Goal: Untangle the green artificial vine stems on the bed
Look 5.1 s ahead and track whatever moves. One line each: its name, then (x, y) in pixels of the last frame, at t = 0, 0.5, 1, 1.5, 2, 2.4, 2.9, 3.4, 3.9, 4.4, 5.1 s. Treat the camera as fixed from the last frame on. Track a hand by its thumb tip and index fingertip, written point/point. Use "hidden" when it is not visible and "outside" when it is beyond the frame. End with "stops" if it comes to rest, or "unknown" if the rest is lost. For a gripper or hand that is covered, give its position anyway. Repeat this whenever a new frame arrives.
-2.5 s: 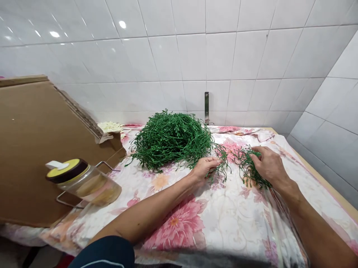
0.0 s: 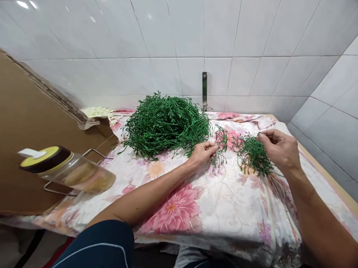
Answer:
small tangle of green artificial vine stems: (220, 144) (222, 149) (223, 148) (222, 150) (223, 150) (223, 151) (224, 152) (223, 150) (225, 148) (223, 153) (226, 153)
left hand: (223, 146)/(218, 150) (227, 149)/(222, 154) (226, 150)/(223, 154) (224, 151)/(222, 156) (226, 152)/(222, 157) (227, 156)/(222, 159) (225, 157)/(225, 156) (221, 156)/(222, 158) (224, 153)/(223, 156) (225, 154)/(221, 157) (228, 156)/(226, 158)
right hand: (260, 136)/(259, 137) (222, 153)/(223, 156) (226, 151)/(228, 156) (223, 155)/(227, 159) (225, 155)/(226, 158) (227, 153)/(228, 158) (227, 156)/(228, 160) (226, 158)/(227, 162) (235, 151)/(235, 154) (265, 137)/(267, 137) (226, 161)/(225, 162)

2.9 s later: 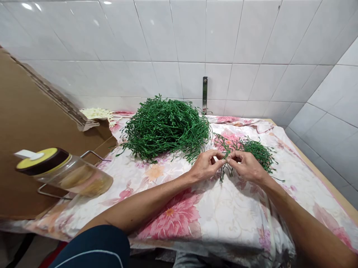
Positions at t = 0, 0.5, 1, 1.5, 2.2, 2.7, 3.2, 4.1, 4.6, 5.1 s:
right hand: (227, 160)/(228, 164) (226, 161)/(226, 166) (234, 155)/(234, 158) (265, 141)/(266, 142) (226, 165)/(225, 166) (228, 164)/(227, 166) (227, 164)/(227, 166) (227, 158)/(228, 162) (227, 160)/(229, 162) (227, 162)/(232, 165)

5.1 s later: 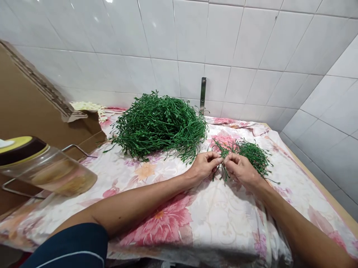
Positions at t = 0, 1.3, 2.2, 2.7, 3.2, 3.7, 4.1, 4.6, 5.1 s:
right hand: (223, 162)/(228, 165) (226, 158)/(226, 161) (246, 150)/(243, 149) (224, 163)/(225, 167) (227, 163)/(228, 162) (226, 163)/(225, 163) (224, 162)/(228, 169) (225, 168)/(227, 169) (226, 170)/(226, 169)

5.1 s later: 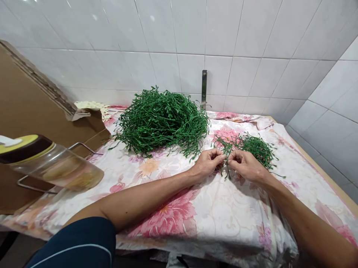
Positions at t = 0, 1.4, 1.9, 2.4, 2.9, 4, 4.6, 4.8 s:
right hand: (229, 164)/(229, 164) (249, 145)/(249, 145) (236, 151)/(234, 152) (230, 156)/(229, 157) (229, 156)/(227, 157) (228, 158)/(228, 160) (230, 157)/(228, 158) (227, 158)/(225, 160)

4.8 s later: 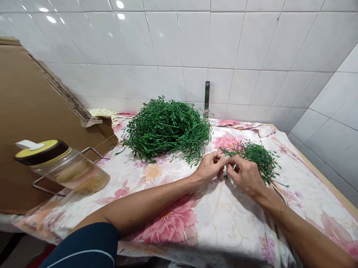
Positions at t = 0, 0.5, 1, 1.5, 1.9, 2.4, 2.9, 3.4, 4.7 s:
small tangle of green artificial vine stems: (227, 159) (225, 158) (225, 156) (224, 155) (224, 154) (225, 152) (223, 152) (224, 155) (227, 156)
left hand: (231, 157)/(224, 163) (229, 157)/(224, 159) (226, 157)/(221, 160) (224, 152)/(220, 159) (224, 151)/(223, 158) (226, 152)/(219, 159) (227, 157)/(224, 161) (231, 163)/(232, 163) (226, 161)/(224, 162)
right hand: (229, 165)/(227, 167) (229, 164)/(228, 166) (230, 165)/(227, 166) (229, 165)/(227, 166) (232, 168)/(227, 169) (234, 161)/(233, 163) (257, 145)/(260, 146) (230, 157)/(230, 153) (241, 150)/(239, 152)

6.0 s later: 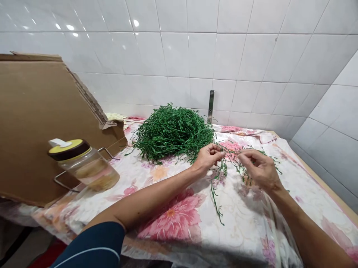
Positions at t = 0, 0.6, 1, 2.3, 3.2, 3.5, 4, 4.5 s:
small tangle of green artificial vine stems: (221, 167) (226, 175) (223, 173) (218, 185) (222, 181) (223, 179) (222, 180) (220, 184)
left hand: (228, 153)/(220, 152) (236, 163)/(231, 161) (235, 158)/(228, 159) (235, 167)/(232, 169) (237, 165)/(230, 167) (235, 162)/(230, 163) (234, 161)/(229, 165) (232, 166)/(229, 169)
right hand: (240, 158)/(239, 160) (237, 158)/(238, 161) (241, 156)/(241, 159) (236, 167)/(235, 168) (256, 150)/(254, 150) (234, 160)/(231, 161) (233, 162)/(233, 165) (234, 167)/(236, 171)

